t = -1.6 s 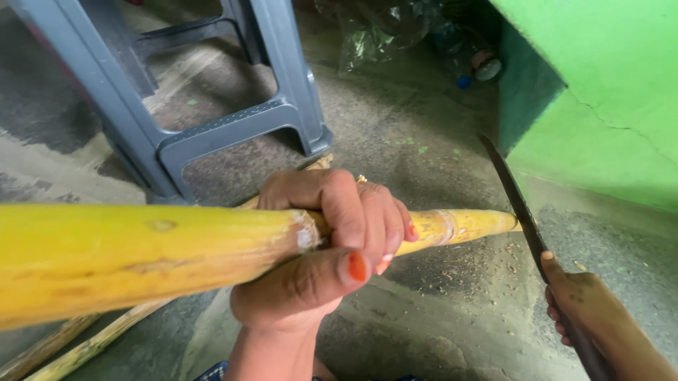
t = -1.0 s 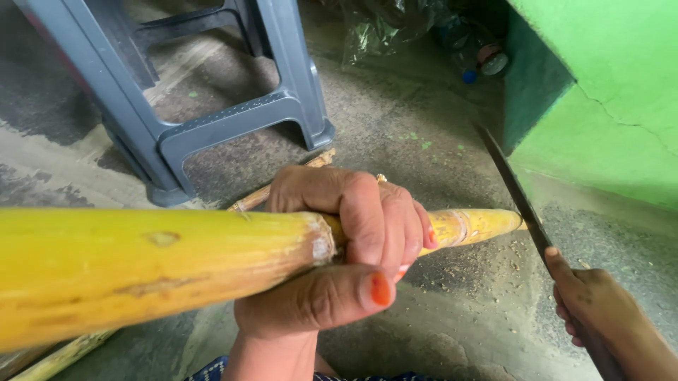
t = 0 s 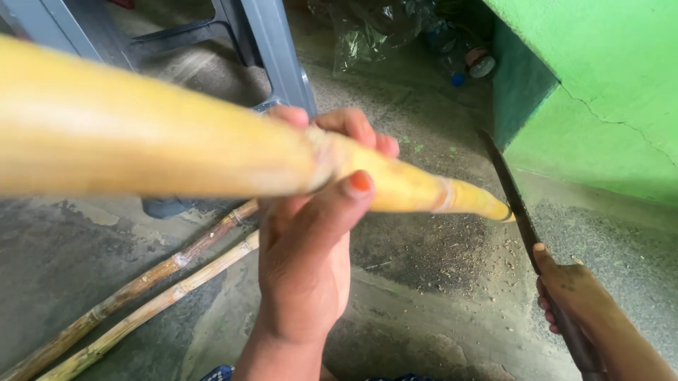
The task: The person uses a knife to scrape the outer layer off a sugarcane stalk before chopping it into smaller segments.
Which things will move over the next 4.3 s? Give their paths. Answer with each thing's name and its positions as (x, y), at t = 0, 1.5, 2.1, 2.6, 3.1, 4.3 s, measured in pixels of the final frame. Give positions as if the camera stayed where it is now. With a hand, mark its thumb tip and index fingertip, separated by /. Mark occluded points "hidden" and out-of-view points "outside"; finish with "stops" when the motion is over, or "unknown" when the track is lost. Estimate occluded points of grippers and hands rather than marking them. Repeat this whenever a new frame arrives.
thick yellow sugarcane stalk: (302, 161) (237, 226) (235, 228) (261, 187) (289, 171) outside
large dark machete knife: (532, 243) (499, 234) (508, 243) (502, 236) (519, 239) (582, 202)
left hand: (369, 167)/(315, 110) (289, 156)/(287, 196) (280, 162)/(275, 185) (315, 157)/(275, 152) (347, 192)/(327, 124) unknown
right hand: (538, 246)/(545, 295) (514, 251)/(520, 300) (515, 245)/(518, 296) (509, 244)/(511, 291) (522, 241)/(525, 288) (607, 234)/(553, 283)

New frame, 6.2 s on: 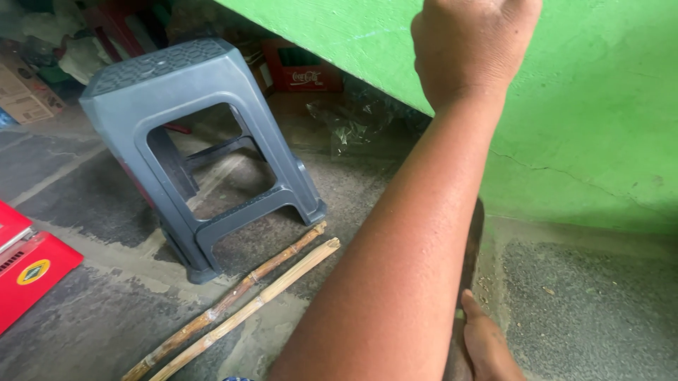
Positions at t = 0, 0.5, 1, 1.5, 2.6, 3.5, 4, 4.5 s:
thick yellow sugarcane stalk: hidden (455, 180) (440, 120) (448, 177) (442, 161) (468, 130) (459, 138) (452, 144)
large dark machete knife: (468, 275) (462, 261) (459, 264) (460, 245) (446, 257) (481, 240) (473, 248) (453, 291)
right hand: (470, 296)/(443, 309) (468, 284)/(450, 319) (470, 281)/(457, 314) (460, 283)/(445, 329) (444, 302)/(429, 329) (484, 281)/(462, 320) (482, 281)/(462, 324) (458, 296)/(445, 325)

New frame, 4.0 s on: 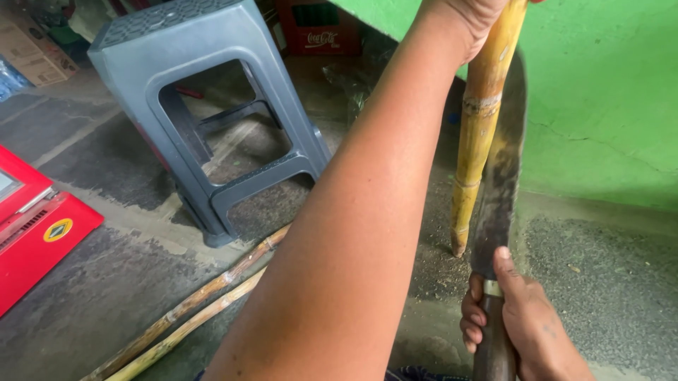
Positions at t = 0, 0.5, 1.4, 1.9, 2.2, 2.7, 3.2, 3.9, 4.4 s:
thick yellow sugarcane stalk: (487, 95) (478, 104) (476, 95) (455, 95) (465, 94) (469, 78) (461, 69) (463, 123) (451, 124)
large dark machete knife: (495, 217) (470, 261) (485, 236) (465, 267) (487, 191) (487, 214) (480, 241) (474, 225) (469, 219)
right hand: (502, 251)/(480, 294) (474, 267)/(460, 295) (490, 248)/(469, 287) (470, 272)/(454, 303) (482, 244)/(466, 292) (490, 244)/(476, 288) (483, 252)/(473, 286) (488, 245)/(459, 294) (482, 248)/(453, 299)

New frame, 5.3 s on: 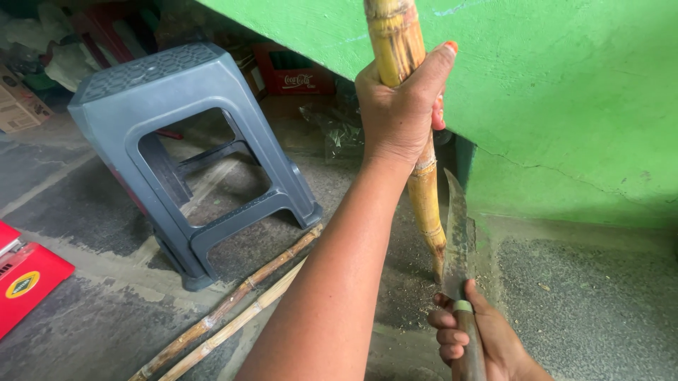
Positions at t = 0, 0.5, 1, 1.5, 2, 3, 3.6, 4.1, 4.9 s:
thick yellow sugarcane stalk: (424, 161) (426, 165) (419, 161) (417, 166) (422, 178) (444, 185) (432, 178) (392, 145) (447, 165)
large dark machete knife: (457, 270) (443, 265) (441, 261) (440, 264) (442, 253) (464, 265) (457, 267) (457, 272) (480, 284)
left hand: (450, 47)/(442, 72) (453, 42)/(445, 67) (433, 39)/(421, 69) (424, 37)/(420, 56) (429, 37)/(424, 55) (464, 37)/(450, 44) (438, 35)/(412, 51) (362, 33)/(375, 55) (473, 45)/(469, 76)
right hand: (468, 278)/(443, 301) (449, 291)/(428, 319) (445, 290)/(433, 328) (447, 296)/(437, 330) (441, 293)/(426, 323) (454, 302)/(459, 326) (449, 309)/(461, 320) (459, 300)/(471, 312) (478, 272)/(484, 309)

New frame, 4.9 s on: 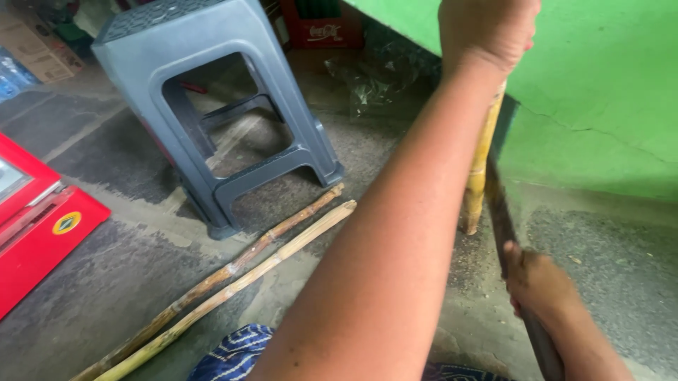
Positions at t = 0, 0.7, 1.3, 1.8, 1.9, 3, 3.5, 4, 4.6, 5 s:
thick yellow sugarcane stalk: (490, 119) (479, 100) (494, 123) (514, 120) (522, 123) (516, 100) (506, 110) (517, 114) (512, 116) (486, 112)
large dark machete knife: (509, 252) (506, 258) (501, 246) (524, 206) (532, 199) (516, 221) (494, 240) (485, 255) (487, 251) (487, 232)
left hand: outside/(530, 12) outside/(520, 15) outside/(505, 19) outside/(560, 3) outside/(570, 10) outside/(554, 1) outside/(547, 1) outside/(566, 5) outside/(556, 6) outside
right hand: (508, 239)/(509, 277) (499, 262)/(510, 293) (491, 252)/(498, 278) (519, 226)/(506, 265) (525, 224)/(514, 265) (507, 244)/(497, 279) (490, 260)/(481, 289) (479, 269)/(473, 294) (481, 267)/(472, 292) (481, 260)/(471, 287)

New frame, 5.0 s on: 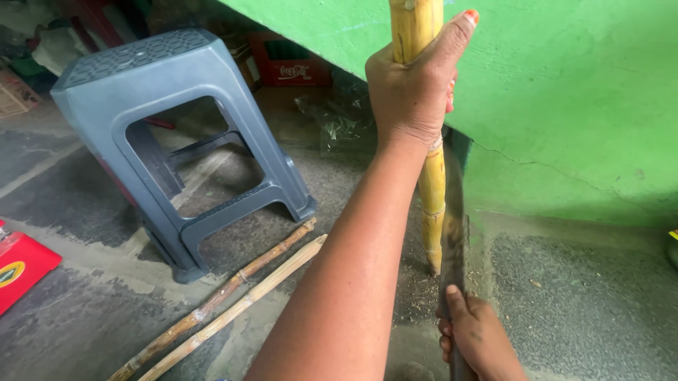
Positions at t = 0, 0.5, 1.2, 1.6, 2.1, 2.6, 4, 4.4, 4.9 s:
thick yellow sugarcane stalk: (433, 157) (408, 145) (435, 141) (423, 126) (469, 98) (484, 155) hidden hidden (488, 174)
large dark machete knife: (453, 259) (443, 276) (451, 273) (451, 267) (491, 213) (489, 248) (516, 257) (547, 206) (516, 213)
left hand: (470, 17)/(455, 60) (430, 24)/(422, 58) (483, 24)/(423, 65) outside outside outside outside/(556, 5) outside outside
right hand: (449, 288)/(442, 315) (454, 280)/(440, 308) (451, 280)/(439, 308) (450, 283)/(442, 311) (484, 250)/(478, 278) (489, 270)/(493, 288) (504, 266)/(506, 287) (535, 254)/(531, 272) (502, 267)/(502, 287)

